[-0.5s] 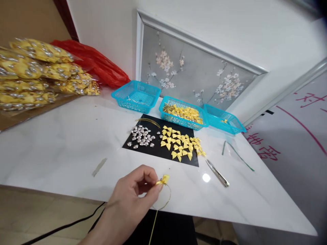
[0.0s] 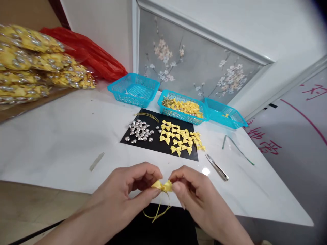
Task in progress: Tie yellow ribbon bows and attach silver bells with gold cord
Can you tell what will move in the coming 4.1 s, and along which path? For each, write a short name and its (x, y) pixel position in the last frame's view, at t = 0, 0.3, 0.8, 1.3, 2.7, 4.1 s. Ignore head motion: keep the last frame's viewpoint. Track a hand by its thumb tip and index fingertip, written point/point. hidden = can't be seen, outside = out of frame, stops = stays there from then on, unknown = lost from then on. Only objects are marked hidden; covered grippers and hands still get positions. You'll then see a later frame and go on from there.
yellow ribbon bow with silver bell and gold cord: (162, 186) (164, 187) (166, 189) (167, 185) (169, 182) (171, 183)
left hand: (160, 186)/(163, 189) (159, 186)/(163, 178) (160, 189)/(167, 191) (164, 184)/(161, 194) (158, 181)/(168, 185) (169, 182)/(172, 194)
right hand: (171, 183)/(170, 189) (168, 187)/(170, 202) (169, 189)/(170, 202) (171, 184)/(168, 198) (172, 183)/(174, 198) (174, 183)/(176, 197)

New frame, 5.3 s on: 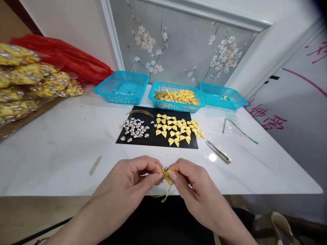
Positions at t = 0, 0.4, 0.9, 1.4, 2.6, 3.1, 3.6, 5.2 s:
yellow ribbon bow with silver bell and gold cord: (166, 174) (165, 174) (167, 174) (168, 170) (172, 135) (171, 137) (172, 137) (172, 140)
left hand: (163, 171)/(164, 184) (163, 174)/(164, 184) (164, 176)/(170, 178) (165, 170)/(165, 181) (171, 139)/(168, 137) (169, 138)/(164, 134) (168, 139)/(164, 135) (173, 140)/(167, 141)
right hand: (171, 172)/(168, 185) (169, 175)/(172, 188) (169, 172)/(172, 183) (169, 171)/(170, 180) (183, 141)/(176, 138) (183, 145)/(174, 140) (182, 146)/(174, 142) (180, 144)/(174, 142)

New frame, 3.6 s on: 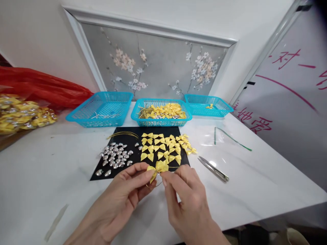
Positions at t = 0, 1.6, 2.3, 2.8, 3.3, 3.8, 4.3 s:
yellow ribbon bow with silver bell and gold cord: (158, 169) (158, 174) (146, 173) (150, 187) (151, 191) (153, 190) (154, 188)
left hand: (155, 172)/(149, 167) (159, 175)/(153, 175) (145, 176)/(141, 176) (148, 187)/(141, 190) (151, 193)/(146, 195) (152, 189)/(146, 189) (152, 188)/(150, 190)

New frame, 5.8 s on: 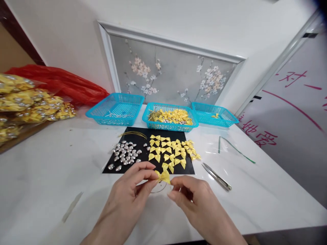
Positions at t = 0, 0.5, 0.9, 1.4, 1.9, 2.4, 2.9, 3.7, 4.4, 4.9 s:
yellow ribbon bow with silver bell and gold cord: (163, 177) (162, 183) (163, 180) (160, 182) (158, 183) (158, 183) (158, 185) (159, 188) (159, 186) (159, 190)
left hand: (154, 177)/(159, 180) (153, 184)/(162, 185) (155, 186)/(164, 187) (161, 185)/(166, 190) (159, 188)/(163, 196) (158, 189)/(162, 194) (157, 186)/(158, 196) (158, 189)/(159, 199) (157, 195)/(159, 203) (154, 197)/(155, 203)
right hand: (173, 190)/(170, 193) (173, 180)/(173, 189) (169, 185)/(168, 195) (160, 208)/(148, 201) (168, 184)/(161, 191) (170, 185)/(158, 190) (168, 188)/(160, 195) (169, 188)/(159, 194) (177, 169)/(176, 174) (193, 160)/(192, 163)

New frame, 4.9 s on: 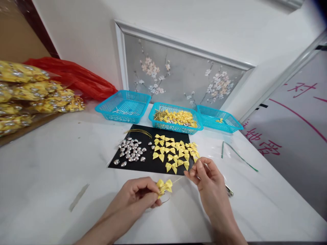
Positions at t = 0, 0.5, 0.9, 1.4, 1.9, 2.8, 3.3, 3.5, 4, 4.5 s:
yellow ribbon bow with silver bell and gold cord: (164, 187) (165, 188) (164, 193) (167, 193) (159, 196) (170, 209) (177, 191) (175, 194) (166, 190) (163, 192)
left hand: (160, 193)/(160, 200) (160, 193)/(159, 199) (164, 195)/(162, 204) (167, 195)/(159, 198) (160, 197)/(162, 200) (173, 211)/(172, 206) (173, 208)/(177, 208) (172, 196)/(176, 205) (167, 197)/(171, 204) (163, 190)/(162, 204)
right hand: (199, 161)/(198, 164) (179, 181)/(172, 182) (167, 187)/(168, 195) (182, 174)/(175, 179) (224, 165)/(216, 161) (233, 161)/(230, 151) unknown

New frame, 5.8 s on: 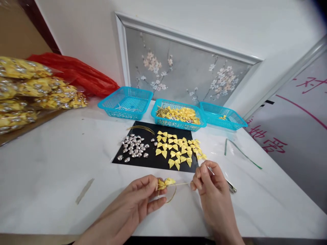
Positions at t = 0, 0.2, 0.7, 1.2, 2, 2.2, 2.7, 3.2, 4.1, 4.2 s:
yellow ribbon bow with silver bell and gold cord: (165, 184) (168, 184) (170, 187) (159, 179) (172, 186) (169, 185) (168, 185) (170, 185) (172, 184) (173, 184)
metal thread snips: (223, 180) (223, 180) (223, 180) (223, 180) (202, 191) (185, 202) (179, 193) (179, 193) (182, 194) (182, 193)
left hand: (161, 180)/(159, 189) (169, 181)/(157, 192) (172, 184)/(158, 193) (160, 176)/(149, 185) (171, 190)/(172, 189) (169, 189)/(168, 191) (165, 193)/(165, 194) (167, 194)/(167, 196) (169, 192)/(168, 197) (170, 190)/(169, 195)
right hand: (203, 165)/(201, 168) (204, 168)/(201, 171) (214, 183)/(206, 190) (209, 192)/(202, 198) (207, 197)/(196, 199) (190, 207)/(175, 199) (184, 198)/(175, 187) (184, 195)/(172, 191) (184, 193)/(173, 197) (184, 195)/(174, 194)

